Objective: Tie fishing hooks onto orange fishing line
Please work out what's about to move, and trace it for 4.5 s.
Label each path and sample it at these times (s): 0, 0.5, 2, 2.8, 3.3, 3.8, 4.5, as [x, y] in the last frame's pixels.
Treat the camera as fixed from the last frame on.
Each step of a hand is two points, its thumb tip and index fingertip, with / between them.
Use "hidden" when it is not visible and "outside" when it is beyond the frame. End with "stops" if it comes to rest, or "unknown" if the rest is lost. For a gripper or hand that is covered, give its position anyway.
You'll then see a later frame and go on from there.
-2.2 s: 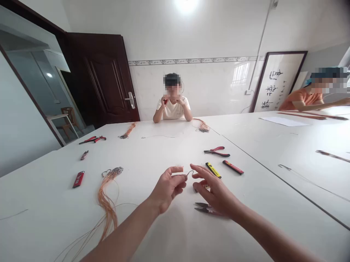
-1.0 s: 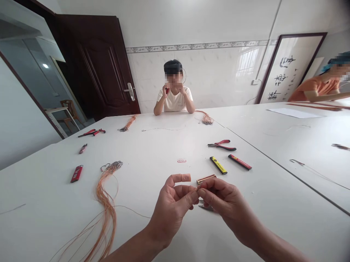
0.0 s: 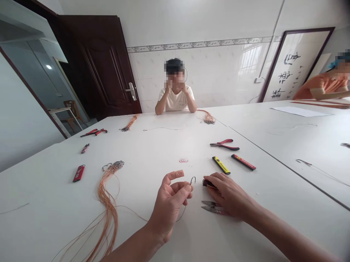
gold and brown patterned lighter: [209, 183] [220, 186] [207, 197] [211, 196] [211, 196] [211, 196] [209, 183]
fishing hook with orange line: [193, 180] [195, 180] [196, 180] [201, 183] [200, 184] [200, 184] [195, 182]
left hand: [189, 185]/[183, 175] [192, 185]/[184, 176] [190, 186]/[182, 176] [196, 187]/[186, 177] [196, 188]/[187, 177] [196, 188]/[187, 177] [193, 189]/[186, 178]
right hand: [211, 187]/[202, 182] [210, 189]/[205, 192] [206, 191]/[199, 205] [207, 181]/[212, 206] [208, 182]/[211, 206] [208, 183]/[211, 207] [204, 184]/[210, 187]

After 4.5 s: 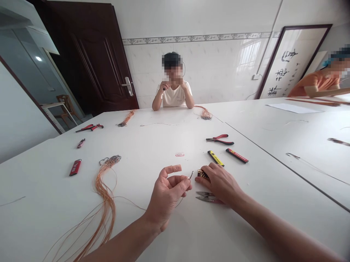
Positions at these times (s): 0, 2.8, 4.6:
fishing hook with orange line: [191, 175] [296, 160] [296, 160]
left hand: [187, 179]/[180, 170] [189, 194]/[195, 189] [124, 130]/[123, 126]
right hand: [198, 176]/[204, 179] [281, 144]/[281, 145] [209, 174]/[206, 173]

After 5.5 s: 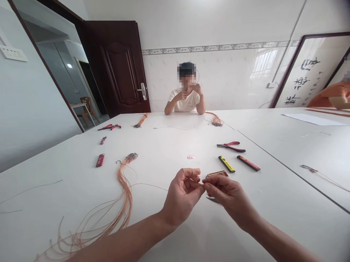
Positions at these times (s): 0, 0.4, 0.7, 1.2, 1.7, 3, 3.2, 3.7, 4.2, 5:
pink-handled thread snips: [213, 199] [213, 199] [213, 199] [213, 199] hidden [215, 190] [219, 183] [210, 187] [222, 191] [210, 191]
fishing hook with orange line: [204, 183] [207, 185] [207, 184] [207, 185] [207, 186] [197, 175] [198, 176] [203, 182] [208, 183] [204, 187]
left hand: [206, 187]/[201, 175] [205, 186]/[199, 173] [203, 186]/[198, 174] [203, 187]/[200, 177] [205, 190]/[200, 177] [193, 180]/[189, 170] [195, 180]/[191, 171] [201, 185]/[197, 177] [208, 191]/[202, 182] [203, 188]/[198, 175]
right hand: [205, 184]/[203, 186] [209, 186]/[210, 192] [211, 189]/[212, 194] [211, 190]/[213, 196] [211, 193]/[214, 198] [220, 192]/[224, 197] [216, 186]/[212, 185] [211, 194]/[204, 185] [212, 190]/[213, 197] [210, 197]/[203, 184]

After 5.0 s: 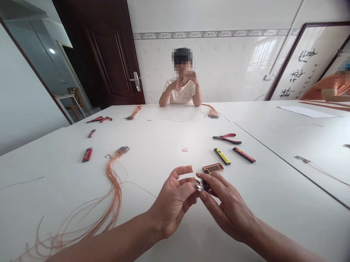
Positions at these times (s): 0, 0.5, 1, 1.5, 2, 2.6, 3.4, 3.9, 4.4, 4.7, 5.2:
gold and brown patterned lighter: [213, 168] [213, 168] [213, 168] [213, 168] [213, 168] [207, 169] [212, 187] [211, 186] [210, 186] [213, 185] [210, 170]
pink-handled thread snips: [204, 186] [200, 186] [200, 186] [217, 188] [220, 180] [221, 195] stops
fishing hook with orange line: [197, 182] [195, 182] [196, 180] [201, 177] [196, 173] [192, 167] [193, 169] [198, 173] stops
left hand: [196, 183]/[192, 169] [196, 185]/[191, 170] [195, 185]/[189, 172] [203, 185]/[193, 172] [196, 178]/[188, 169] [191, 173]/[183, 167] [191, 174]/[183, 167] [195, 178]/[187, 170] stops
right hand: [203, 193]/[196, 179] [202, 194]/[193, 182] [202, 191]/[193, 194] [207, 189]/[200, 185] [208, 180]/[214, 189] [212, 172]/[205, 171] [209, 172]/[201, 189] [206, 171]/[207, 192] [206, 174]/[206, 193] [210, 169]/[214, 194] [204, 172]/[208, 174]

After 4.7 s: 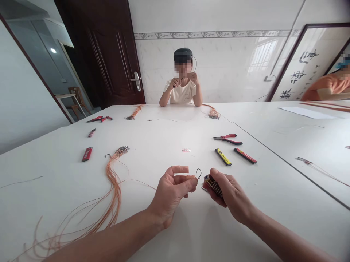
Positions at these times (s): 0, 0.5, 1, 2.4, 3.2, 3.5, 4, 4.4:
gold and brown patterned lighter: [214, 186] [210, 171] [213, 173] stops
fishing hook with orange line: [199, 173] [197, 175] [195, 176] hidden [331, 159] [309, 158] hidden hidden
left hand: [196, 179]/[188, 171] [195, 179]/[188, 171] [195, 181]/[190, 174] [189, 184]/[192, 182] [192, 186]/[195, 184] [192, 185]/[194, 183] [191, 189]/[195, 183] [128, 142]/[131, 137]
right hand: [211, 169]/[215, 195] [204, 172]/[209, 174] [201, 181]/[198, 188] unknown

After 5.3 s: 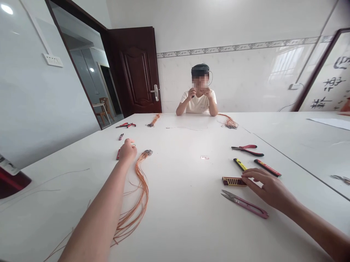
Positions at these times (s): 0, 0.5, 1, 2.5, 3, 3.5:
fishing hook with orange line: [133, 146] [221, 165] [228, 174] [227, 180] stops
left hand: [139, 143]/[136, 141] [218, 173]/[217, 156] [225, 180]/[219, 166] [225, 184]/[219, 171] [226, 185]/[219, 172] [223, 181]/[219, 174]
right hand: [246, 180]/[242, 179] [224, 173]/[217, 172] [228, 180]/[223, 181] [229, 182]/[225, 183] [227, 183]/[226, 185] [225, 185]/[228, 190]

